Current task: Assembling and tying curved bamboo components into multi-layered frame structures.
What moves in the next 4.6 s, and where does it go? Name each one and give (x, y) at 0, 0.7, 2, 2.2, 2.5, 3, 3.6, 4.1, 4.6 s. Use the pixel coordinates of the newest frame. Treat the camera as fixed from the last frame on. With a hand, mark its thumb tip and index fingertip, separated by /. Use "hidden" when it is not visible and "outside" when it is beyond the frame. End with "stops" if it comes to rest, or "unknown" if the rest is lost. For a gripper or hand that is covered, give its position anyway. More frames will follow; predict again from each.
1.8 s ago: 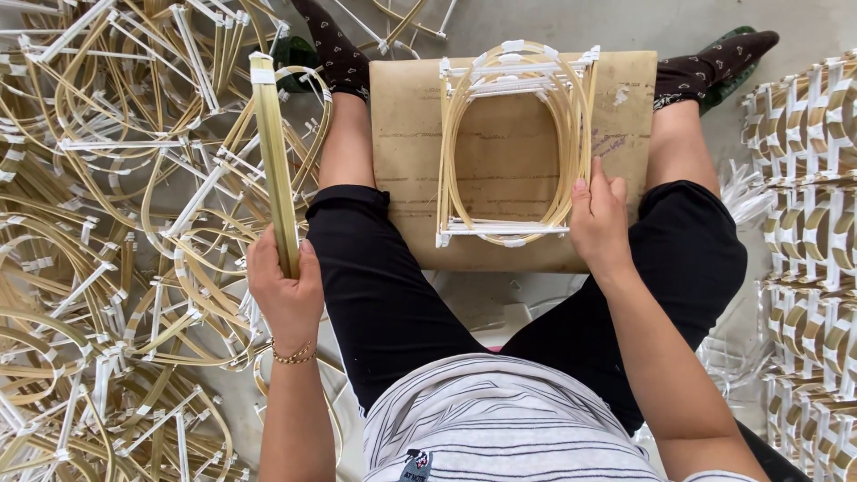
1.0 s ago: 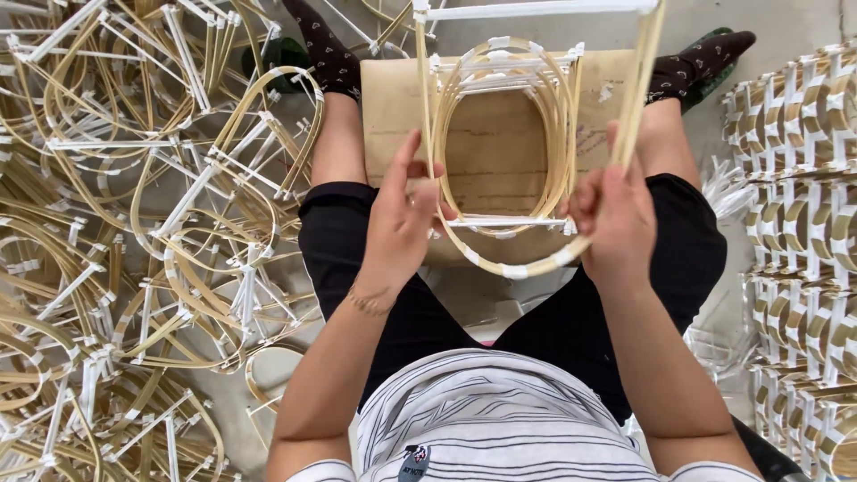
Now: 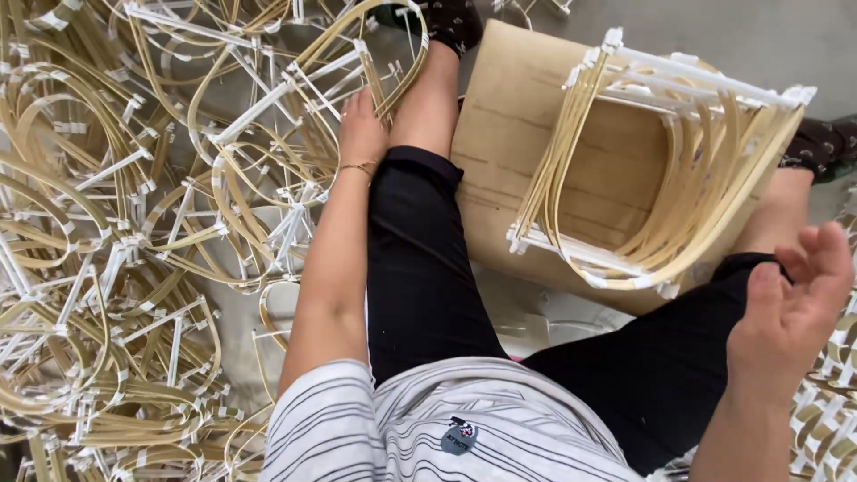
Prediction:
U-shaped bamboo frame with white crossbar: (328, 87) (756, 205) hidden hidden hidden hidden hidden hidden hidden
U-shaped bamboo frame with white crossbar: hidden hidden outside outside outside outside outside outside (783, 390)
left hand: (375, 121)/(364, 89) (443, 228)/(481, 221) (331, 468)/(310, 452) outside outside (378, 465)/(352, 460) outside (491, 301)/(493, 248) (534, 250)/(539, 184)
right hand: (763, 263)/(827, 231) (617, 286)/(702, 216) (624, 408)/(623, 377) (625, 439)/(619, 411) (622, 467)/(614, 441) (593, 478)/(580, 445) outside/(460, 480) (653, 374)/(717, 329) (701, 346)/(747, 301)

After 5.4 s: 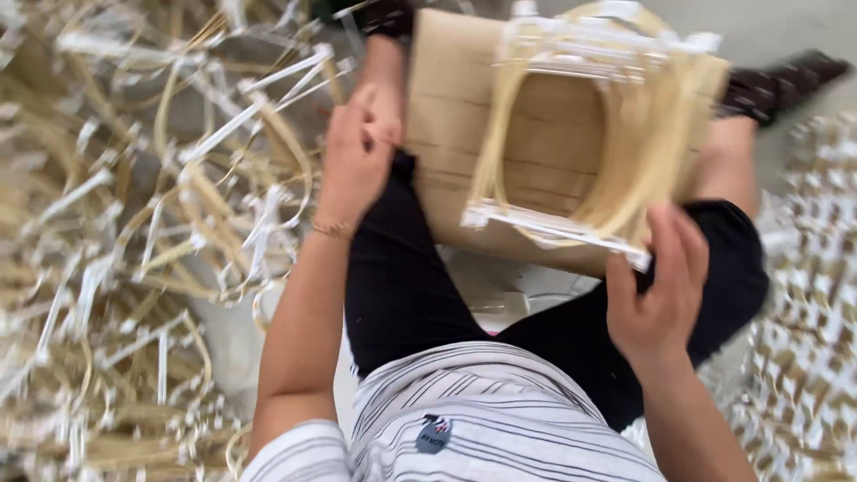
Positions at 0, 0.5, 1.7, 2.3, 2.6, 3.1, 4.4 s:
U-shaped bamboo frame with white crossbar: (248, 181) (236, 161) (640, 120) (643, 120) (643, 120) (643, 120) hidden
U-shaped bamboo frame with white crossbar: hidden hidden (253, 206) (253, 206) (234, 173) (656, 135) (616, 146)
left hand: (391, 123)/(369, 86) (307, 175)/(304, 171) (530, 124)/(521, 69) (320, 151)/(281, 134) (271, 215)/(267, 209) (529, 263)/(541, 212) (515, 158)/(501, 103)
right hand: (617, 251)/(657, 209) (535, 269)/(532, 236) (690, 166)/(739, 119) (734, 240)/(727, 226) (652, 268)/(662, 231) (687, 224)/(691, 168) (659, 198)/(707, 151)

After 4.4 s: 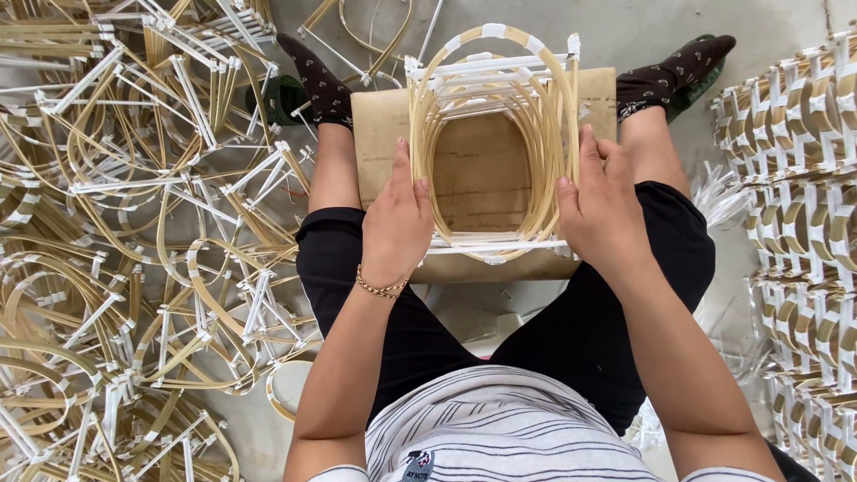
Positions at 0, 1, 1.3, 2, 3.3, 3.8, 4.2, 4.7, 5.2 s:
U-shaped bamboo frame with white crossbar: hidden hidden hidden hidden (570, 291) (178, 278) (214, 316) stops
white plastic tying strip: hidden hidden hidden hidden hidden hidden hidden (502, 382) (516, 352)
left hand: (423, 180)/(395, 136) (428, 191)/(400, 127) (427, 193)/(405, 125) (428, 193)/(405, 122) (419, 345)/(419, 307) (200, 324)/(166, 334) (265, 306)/(253, 295) (493, 402)/(502, 356) (504, 355)/(490, 353)
right hand: (563, 180)/(591, 125) (564, 176)/(592, 125) (567, 174)/(592, 125) (567, 173)/(594, 124) (724, 364)/(691, 308) (622, 294)/(622, 284) (662, 310)/(657, 323) (522, 383)/(518, 370) (529, 342)/(511, 325)

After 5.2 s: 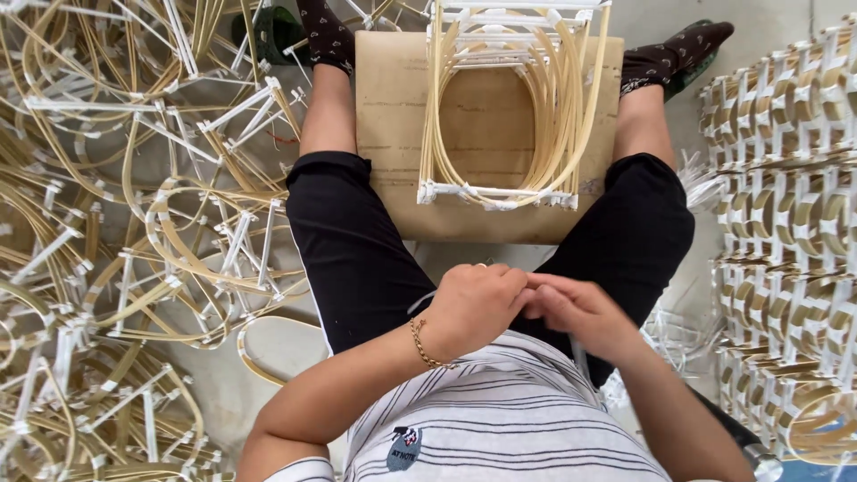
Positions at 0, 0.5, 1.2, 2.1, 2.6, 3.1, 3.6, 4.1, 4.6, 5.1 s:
stack of bamboo frames: (509, 107) (509, 107) (471, 126) (535, 140) stops
white plastic tying strip: (536, 301) (667, 193) (577, 206) (674, 115) (616, 122) (580, 136) (607, 115) (639, 120) (628, 149) (625, 124)
left hand: (529, 300)/(514, 299) (504, 139)/(502, 148) (519, 150)/(521, 157) (522, 98)/(506, 108) (536, 73)/(518, 87) (591, 74)/(584, 127) (586, 100)/(584, 122) (610, 71)/(623, 103) (618, 123)/(596, 148) (619, 123)/(618, 109)
right hand: (546, 294)/(526, 279) (611, 98)/(610, 110) (537, 146)/(535, 153) (750, 173)/(732, 192) (664, 127)/(672, 102) (585, 141)/(577, 143) (611, 133)/(613, 118) (695, 120)/(671, 128) (683, 144)/(680, 162) (615, 151)/(610, 145)

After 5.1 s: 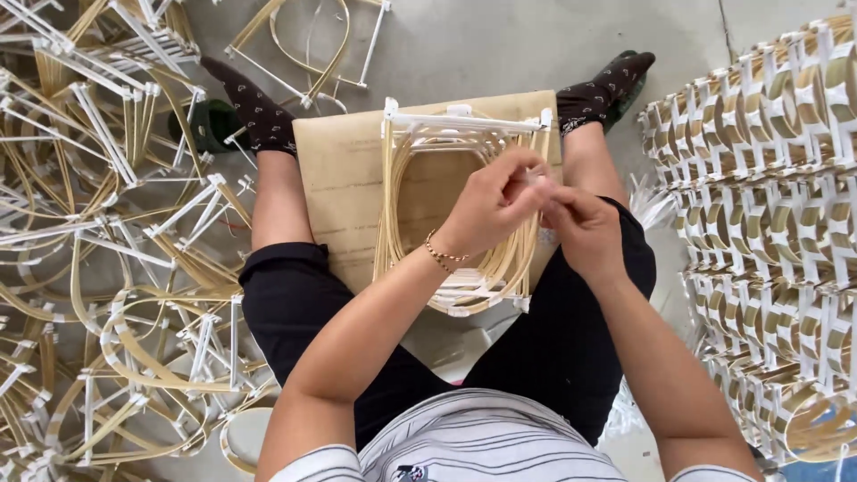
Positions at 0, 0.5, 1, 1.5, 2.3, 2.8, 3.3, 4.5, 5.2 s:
white plastic tying strip: (542, 194) (535, 204) (552, 206) (558, 200) (580, 171) stops
white plastic tying strip: hidden hidden hidden hidden hidden (635, 184) hidden (373, 192) (445, 175)
left hand: (541, 188)/(540, 175) (528, 201)/(537, 190) (531, 202)/(536, 181) (519, 192)/(516, 189) (376, 104)/(375, 108) (393, 184)/(406, 195) (433, 190)/(434, 189) (313, 189)/(310, 193) (403, 225)/(397, 221)
right hand: (546, 209)/(541, 202) (548, 217)/(536, 209) (541, 201)/(554, 193) (582, 213)/(580, 205) (646, 259)/(642, 259) (654, 150)/(655, 151) (451, 164)/(457, 160) (454, 185)/(459, 180) (477, 185)/(476, 195)

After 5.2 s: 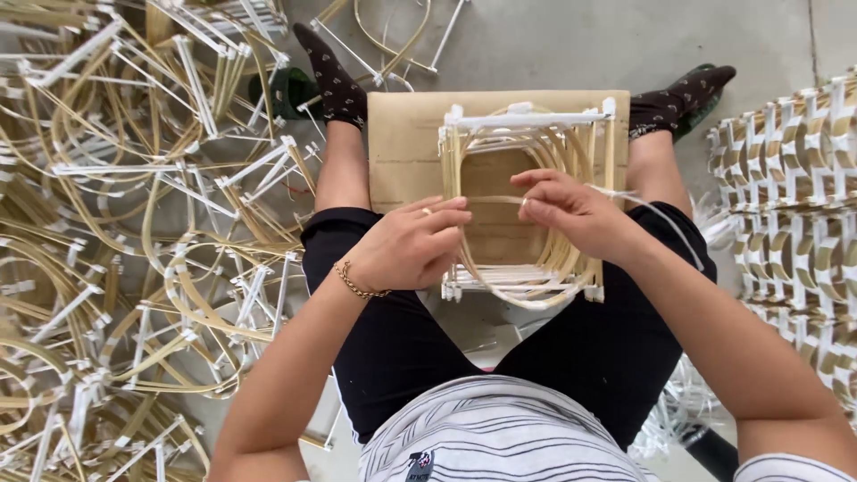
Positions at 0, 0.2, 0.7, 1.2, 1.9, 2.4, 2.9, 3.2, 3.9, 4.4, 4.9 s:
white plastic tying strip: (495, 199) (471, 198) (501, 191) (531, 184) (482, 193) (473, 185) (469, 220) (476, 207) (459, 178) (405, 199) (438, 252)
left hand: (451, 248)/(446, 243) (455, 232)/(445, 234) (483, 184)/(472, 176) (482, 208)/(483, 184) (466, 191)/(472, 185) (417, 189)/(423, 190) (429, 181)/(433, 191) (477, 223)/(474, 207) (463, 208)/(462, 199) (450, 211)/(459, 191) (457, 225)/(457, 214)
right hand: (526, 212)/(522, 221) (493, 194)/(475, 199) (479, 207)/(477, 204) (519, 186)/(503, 184) (482, 195)/(480, 185) (499, 178)/(496, 174) (487, 207)/(522, 237) (507, 148)/(514, 204) (474, 207)/(459, 185) (462, 208)/(456, 200) (466, 231)/(457, 229)

